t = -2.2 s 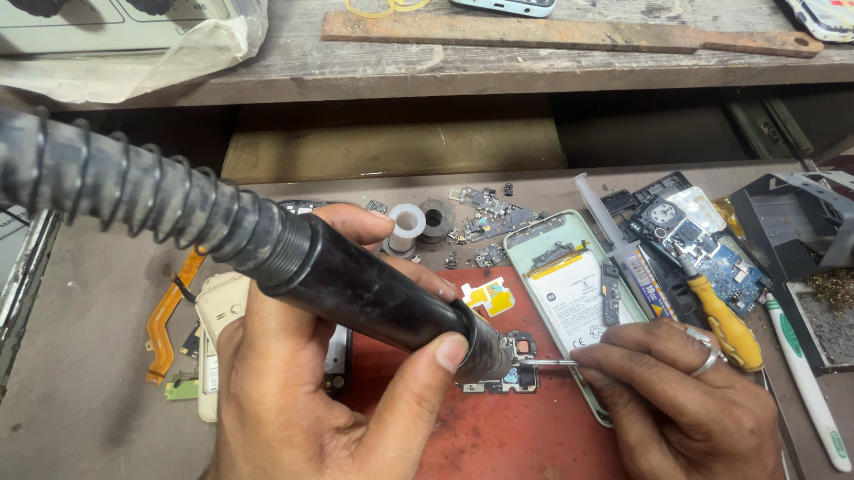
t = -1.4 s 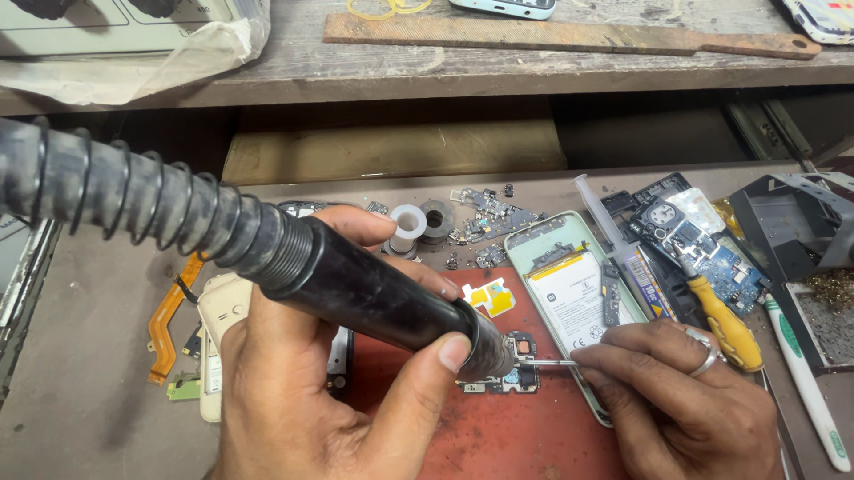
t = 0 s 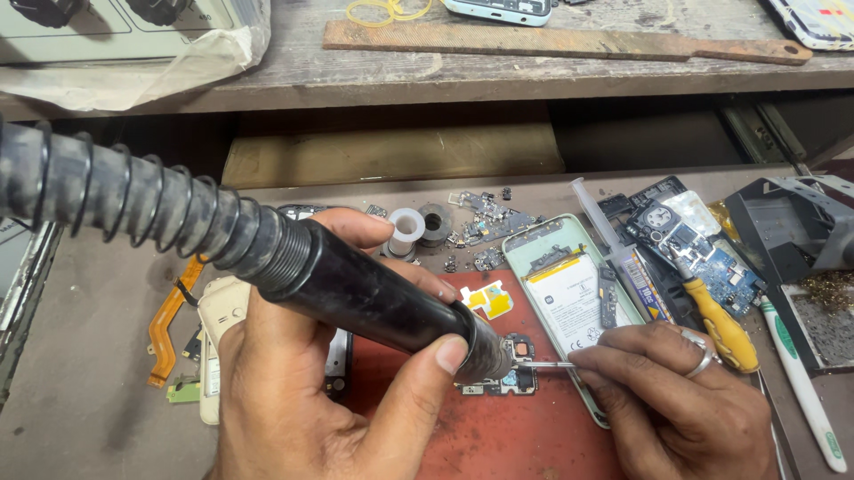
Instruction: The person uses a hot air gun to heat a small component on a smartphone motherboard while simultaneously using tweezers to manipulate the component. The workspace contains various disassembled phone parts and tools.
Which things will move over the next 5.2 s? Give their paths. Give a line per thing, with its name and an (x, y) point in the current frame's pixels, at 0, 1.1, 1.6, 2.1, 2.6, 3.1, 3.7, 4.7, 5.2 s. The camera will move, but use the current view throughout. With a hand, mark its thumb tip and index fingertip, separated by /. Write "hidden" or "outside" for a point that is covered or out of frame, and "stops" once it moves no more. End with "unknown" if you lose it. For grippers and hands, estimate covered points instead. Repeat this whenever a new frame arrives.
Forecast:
black hot air gun: (375, 299) (367, 298) (287, 344) (262, 300) (280, 308) (293, 314) (296, 314) (296, 305) (295, 298)
metal tweezers: (564, 364) (567, 362) (662, 330) (680, 315) (592, 343) (584, 341) (583, 343) (625, 338) (760, 316)
left hand: (442, 341)/(378, 229) (437, 334)/(369, 228) (417, 331)/(284, 268) (381, 292)/(242, 254) (395, 301)/(260, 261) (405, 315)/(278, 258) (402, 318)/(275, 260) (401, 309)/(285, 269) (399, 299)/(278, 257)
right hand: (596, 378)/(587, 354) (596, 373)/(591, 352) (677, 341)/(693, 319) (693, 333)/(712, 306) (606, 360)/(609, 332) (602, 356)/(603, 333) (603, 359)/(600, 337) (651, 348)/(648, 329) (802, 335)/(756, 322)

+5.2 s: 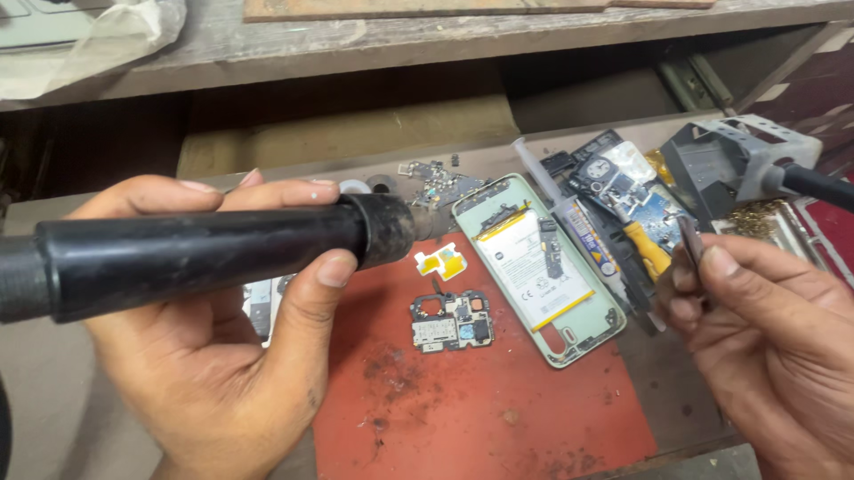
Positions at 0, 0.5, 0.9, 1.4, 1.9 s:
black hot air gun: (227, 248) (230, 257) (251, 267) (243, 260) (252, 255)
metal tweezers: (691, 245) (680, 296) (620, 270) (520, 300) (516, 312)
left hand: (337, 247)/(204, 208) (345, 257)/(223, 211) (364, 267)/(227, 206) (357, 262)/(237, 216) (366, 259)/(274, 213)
right hand: (727, 257)/(689, 251) (712, 303)/(677, 319) (645, 288)/(640, 267) (543, 306)/(538, 287) (542, 313)/(539, 298)

